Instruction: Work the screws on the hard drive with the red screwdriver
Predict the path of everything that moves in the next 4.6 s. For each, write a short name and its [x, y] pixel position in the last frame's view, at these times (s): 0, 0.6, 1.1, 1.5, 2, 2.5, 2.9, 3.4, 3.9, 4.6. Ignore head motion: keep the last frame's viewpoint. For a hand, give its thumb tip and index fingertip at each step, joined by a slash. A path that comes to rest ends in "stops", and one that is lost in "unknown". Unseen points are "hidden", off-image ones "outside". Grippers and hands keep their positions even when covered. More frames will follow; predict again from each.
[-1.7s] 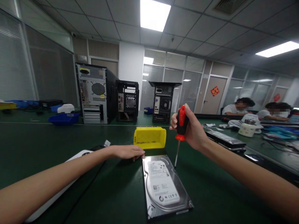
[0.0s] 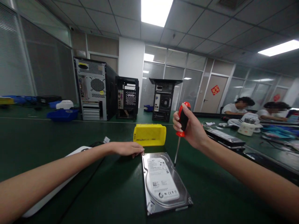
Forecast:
right hand: [185, 106]/[181, 116] [181, 109]/[178, 115] [180, 110]/[180, 112] [184, 107]/[177, 107] [186, 106]/[180, 107] [185, 105]/[182, 109] [187, 105]/[182, 106] [187, 105]/[182, 109] [183, 107]/[184, 112] [188, 104]/[182, 106]

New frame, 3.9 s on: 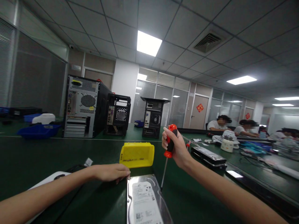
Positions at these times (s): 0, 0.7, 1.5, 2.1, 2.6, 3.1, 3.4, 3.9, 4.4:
red and black screwdriver: [170, 147] [168, 149] [166, 150] [167, 152] [167, 152] [163, 150] [167, 152] [168, 151] [167, 150]
right hand: [167, 130]/[169, 134] [172, 128]/[167, 129] [166, 134]/[165, 124] [162, 137]/[166, 132] [164, 133]/[165, 132] [165, 129]/[159, 128] [170, 127]/[165, 136] [171, 127]/[165, 135] [174, 126]/[165, 129]

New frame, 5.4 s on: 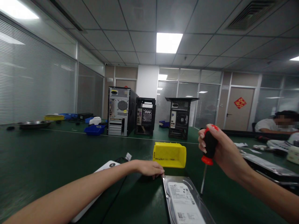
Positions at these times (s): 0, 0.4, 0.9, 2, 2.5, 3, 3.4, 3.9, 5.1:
right hand: [209, 128]/[204, 131] [212, 128]/[202, 129] [215, 128]/[206, 128] [208, 128]/[207, 133] [216, 127]/[206, 126] [215, 126]/[203, 127] [210, 129]/[204, 130] [205, 131]/[204, 132] [205, 132]/[203, 134]

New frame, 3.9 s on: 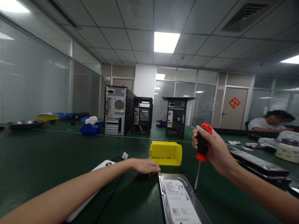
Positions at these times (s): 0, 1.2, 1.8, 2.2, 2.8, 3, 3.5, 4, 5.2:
right hand: [199, 129]/[197, 131] [198, 130]/[197, 132] [205, 126]/[197, 135] [201, 128]/[197, 132] [202, 128]/[197, 133] [206, 125]/[197, 129] [204, 125]/[195, 129] [202, 126]/[193, 131] [205, 125]/[196, 129]

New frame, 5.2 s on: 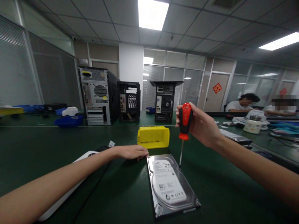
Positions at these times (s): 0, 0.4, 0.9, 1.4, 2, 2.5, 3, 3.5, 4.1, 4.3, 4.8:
right hand: [191, 104]/[182, 109] [186, 108]/[183, 112] [189, 106]/[184, 113] [186, 107]/[184, 112] [186, 108]/[183, 112] [188, 108]/[185, 111] [191, 105]/[183, 110] [192, 104]/[181, 108] [190, 106]/[181, 108] stops

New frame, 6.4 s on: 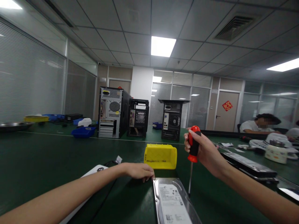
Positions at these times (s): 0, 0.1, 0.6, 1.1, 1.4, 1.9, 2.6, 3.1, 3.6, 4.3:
right hand: [192, 132]/[188, 133] [191, 133]/[188, 135] [192, 133]/[191, 136] [192, 133]/[189, 134] [192, 132]/[190, 135] [193, 133]/[191, 135] [194, 130]/[188, 141] [201, 128]/[190, 142] [204, 128]/[192, 142] [197, 130]/[189, 140]

